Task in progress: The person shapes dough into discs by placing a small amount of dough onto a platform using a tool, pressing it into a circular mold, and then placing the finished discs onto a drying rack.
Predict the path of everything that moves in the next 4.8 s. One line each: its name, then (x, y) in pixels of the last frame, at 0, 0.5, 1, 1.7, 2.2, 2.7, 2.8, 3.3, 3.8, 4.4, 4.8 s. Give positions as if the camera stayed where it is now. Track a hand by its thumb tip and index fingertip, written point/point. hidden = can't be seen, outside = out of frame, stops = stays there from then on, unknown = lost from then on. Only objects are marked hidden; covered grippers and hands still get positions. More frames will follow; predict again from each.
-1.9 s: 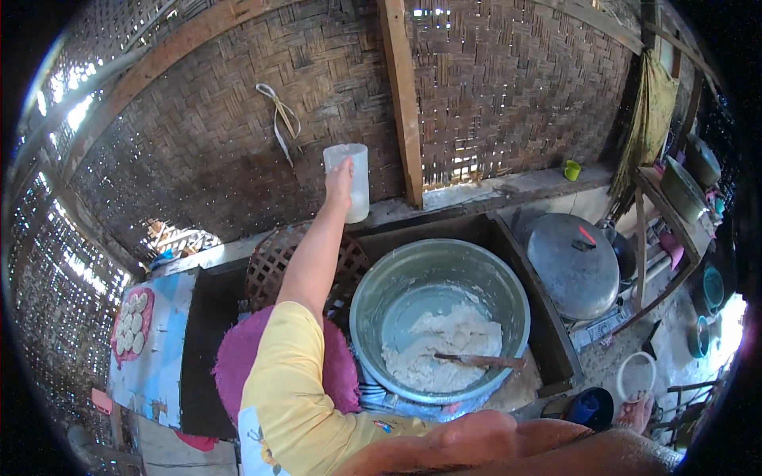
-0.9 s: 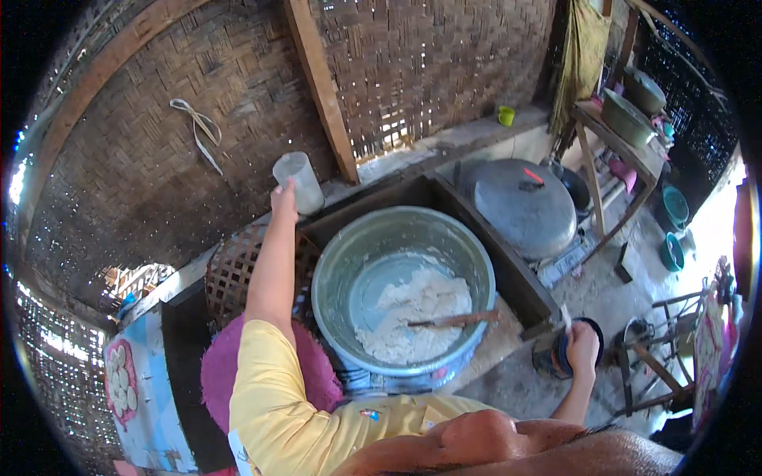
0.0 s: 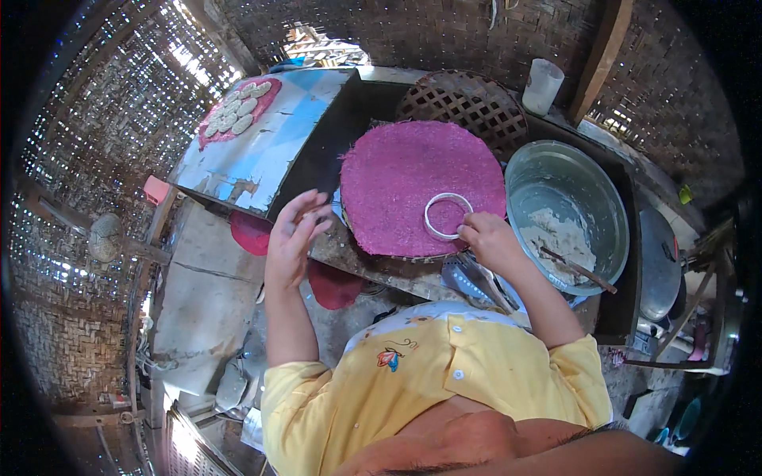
dark two-handled dough press barrel: (470, 283) (470, 283) (475, 281) (555, 256) (560, 229) (523, 189) (515, 154) (483, 143) (383, 127) (387, 132) (424, 150)
wooden press plunger with white piston: (485, 281) (485, 281) (486, 282) (573, 261) (594, 257) (629, 230) (608, 216) (566, 178) (476, 170) (480, 187) (485, 204)
wooden spatula: (577, 270) (577, 270) (577, 270) (577, 270) (577, 270) (577, 270) (577, 270) (577, 270) (593, 263) (555, 262) (564, 250)
left hand: (310, 215)/(312, 192) (351, 291)/(360, 265) (433, 295)/(444, 285) (546, 250)/(550, 240) (542, 226)/(551, 213) (548, 189)/(554, 177) (547, 170)/(553, 146) (514, 161)/(515, 152) (424, 143)/(420, 129) (433, 156)/(424, 140) (462, 179)/(467, 155)
right hand: (473, 244)/(465, 233) (509, 312)/(515, 298) (485, 310)/(499, 301) (548, 300)/(537, 299) (581, 241)/(598, 218) (658, 260)/(671, 263) (631, 247)/(642, 247) (563, 237)/(576, 213) (595, 272)/(595, 268) (552, 270)/(554, 265) (573, 262)/(572, 259)

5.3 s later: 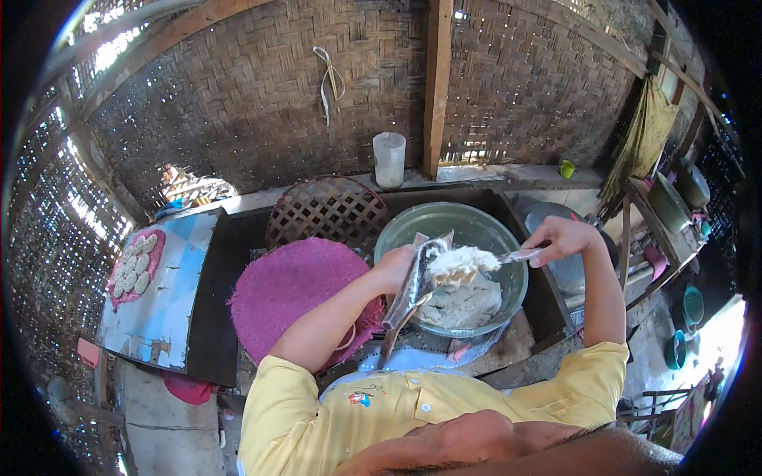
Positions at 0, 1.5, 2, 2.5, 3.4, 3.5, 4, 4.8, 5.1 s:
dark two-handled dough press barrel: (414, 283) (415, 248) (431, 267) (410, 253) (402, 246) (404, 247) (418, 268) (418, 267) (426, 253)
wooden press plunger with white piston: (399, 312) (413, 294) (407, 307) (406, 298) (409, 297) (408, 297) (406, 311) (403, 311) (420, 297)
wooden spatula: (506, 258) (507, 238) (490, 246) (499, 254) (496, 253) (496, 257) (482, 250) (481, 252) (476, 237)
left hand: (429, 275)/(426, 261) (425, 268)/(432, 241) (428, 272)/(419, 265) (417, 273)/(416, 254) (416, 272)/(422, 244) (416, 272)/(422, 246) (420, 277)/(415, 268) (425, 274)/(416, 265) (430, 250)/(422, 239)
right hand: (535, 268)/(521, 256) (512, 245)/(520, 240) (477, 257)/(481, 245) (507, 262)/(511, 249) (504, 259)/(513, 252) (504, 262)/(512, 254) (473, 262)/(477, 250) (469, 262)/(480, 256) (486, 257)/(491, 253)

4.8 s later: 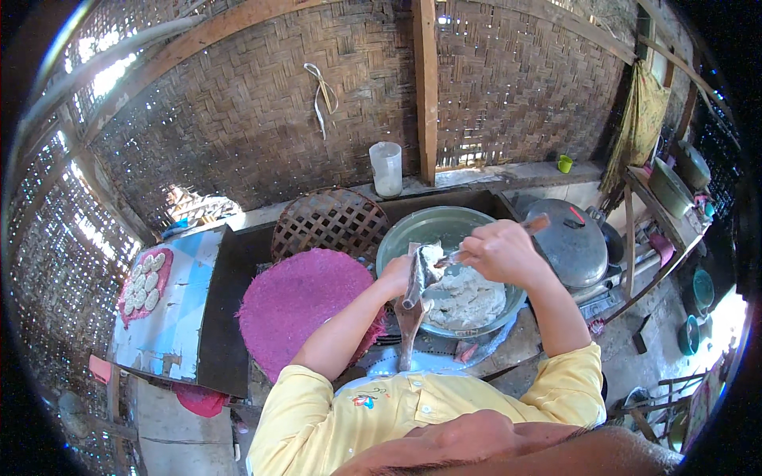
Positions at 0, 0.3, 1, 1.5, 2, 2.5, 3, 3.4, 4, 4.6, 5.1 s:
dark two-handled dough press barrel: (421, 271) (428, 257) (408, 253) (411, 249) (352, 239) (331, 295) (342, 302) (339, 307) (345, 325) (345, 330) (340, 309)
wooden press plunger with white piston: (408, 315) (425, 300) (420, 292) (422, 298) (397, 286) (419, 288) (364, 290) (357, 286) (362, 274) (359, 296) (348, 285)
wooden spatula: (476, 250) (475, 237) (463, 275) (477, 265) (505, 295) (497, 308) stops
left hand: (428, 277)/(419, 269) (432, 254)/(424, 243) (414, 244)/(416, 238) (428, 253)/(425, 242) (383, 257)/(379, 238) (356, 301)/(350, 269) (364, 321)/(361, 296) (355, 319)/(347, 298) (277, 280)/(284, 220) (261, 270)/(284, 264) (261, 256)/(283, 259)
right hand: (468, 262)/(478, 255) (486, 256)/(490, 252) (469, 285)/(476, 280) (484, 280)/(489, 278) (491, 291)/(502, 283) (458, 273)/(403, 271) (380, 335)/(361, 286) (372, 330)/(369, 264) (427, 274)/(397, 329) (399, 298)/(398, 324) (386, 300)/(389, 304)

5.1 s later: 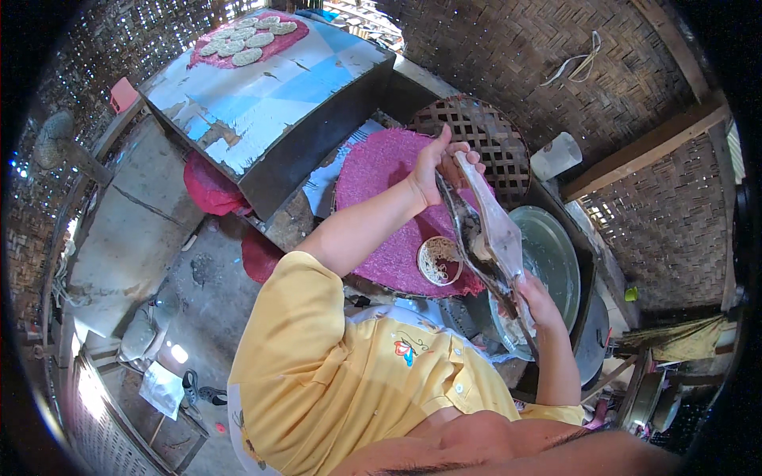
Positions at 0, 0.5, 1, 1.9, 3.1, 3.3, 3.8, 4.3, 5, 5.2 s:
white ring mold: (441, 261) (441, 261) (441, 261) (441, 261) (441, 261) (441, 261) (441, 261) (437, 261) (447, 251) (413, 245)
dark two-handled dough press barrel: (472, 244) (449, 250) (475, 258) (267, 218) (278, 200) (243, 202) (347, 262) (317, 265) (289, 247) (304, 237)
wooden press plunger with white piston: (500, 234) (478, 247) (507, 250) (237, 215) (250, 187) (215, 180) (326, 236) (291, 236) (257, 219) (273, 207)
small pink and white packet: (473, 345) (473, 345) (473, 345) (473, 345) (493, 405) (467, 357) hidden hidden hidden hidden
left hand: (443, 124)/(464, 150) (420, 131)/(439, 159) (438, 130)/(480, 158) (323, 208)/(319, 186) (308, 205)/(299, 192) (280, 204)/(267, 194) (345, 230)/(357, 217) (304, 215)/(325, 220) (284, 210)/(298, 200) (311, 222)/(307, 190)
right hand: (518, 279)/(499, 274) (496, 291)/(482, 285) (530, 304)/(510, 291) (460, 358)/(460, 351) (492, 409)/(498, 405) (469, 366)/(473, 365) (473, 321)/(475, 318) (462, 270)/(466, 276) (470, 264)/(474, 267) (441, 250)/(448, 252)

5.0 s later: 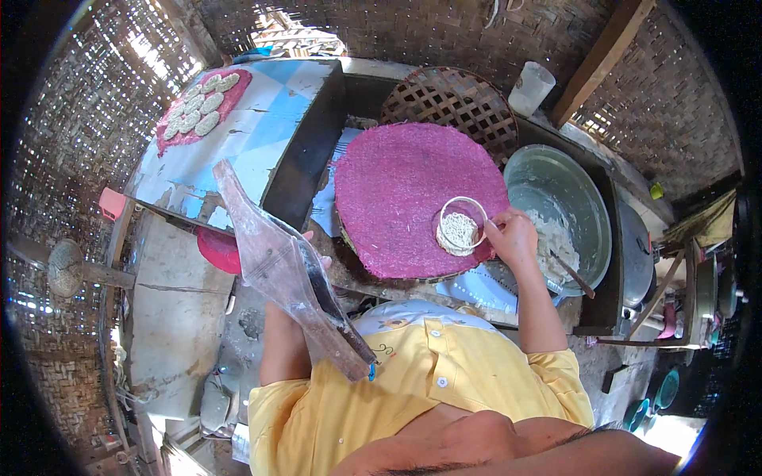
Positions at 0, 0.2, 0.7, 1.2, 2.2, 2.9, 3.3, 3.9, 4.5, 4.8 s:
white ring mold: (462, 223) (428, 230) (416, 235) stops
dark two-handled dough press barrel: (316, 277) (325, 264) (331, 254) (391, 199) (406, 213) (403, 224) (368, 208) (217, 215) (222, 202) (217, 199)
wooden press plunger with white piston: (277, 264) (287, 248) (295, 232) (429, 186) (422, 192) (418, 209) (375, 191) (201, 209) (204, 196) (202, 190)
left hand: (297, 248)/(306, 232) (326, 248)/(311, 220) (332, 231)/(319, 208) (402, 218)/(397, 170) (329, 115)/(360, 113) (307, 127)/(346, 131) (388, 202)/(374, 168) (229, 196)/(232, 201) (234, 188)/(235, 189) (227, 187)/(228, 183)
right hand: (488, 226)/(494, 227) (456, 224)/(463, 223) (441, 228)/(448, 224) (452, 230)/(424, 246) (457, 216)/(460, 239) (449, 236)/(454, 252) (429, 247)/(423, 233) (416, 355)/(413, 362) (381, 342)/(385, 344) (384, 343)/(387, 343)

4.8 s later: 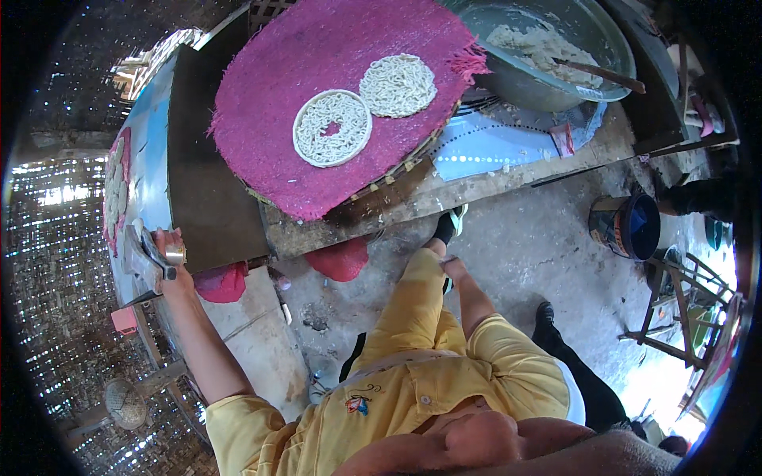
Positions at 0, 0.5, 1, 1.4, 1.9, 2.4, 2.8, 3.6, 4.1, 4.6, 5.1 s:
dark two-handled dough press barrel: (156, 253) (157, 252) (155, 252) (157, 252) (158, 253) (186, 247) (182, 246) outside outside outside outside
wooden press plunger with white piston: (138, 258) (139, 260) (136, 258) (137, 259) (139, 261) (158, 241) (154, 248) hidden hidden outside (494, 3)
wooden spatula: (599, 74) (599, 74) (599, 74) (599, 74) (599, 74) (599, 74) (599, 74) (599, 74) (599, 74) (566, 74) (540, 83)
left hand: (155, 235)/(156, 231) (157, 228)/(162, 236) (154, 229)/(161, 239) (155, 231)/(161, 232) (158, 228)/(156, 223) (178, 226)/(170, 219) (171, 225)/(170, 214) (548, 5)/outside outside outside outside
right hand: (438, 263)/(441, 260) (424, 347)/(423, 347) (470, 267)/(473, 262) (404, 329)/(400, 317) (451, 298)/(455, 292) (512, 262)/(518, 252) (544, 217)/(547, 193) unknown

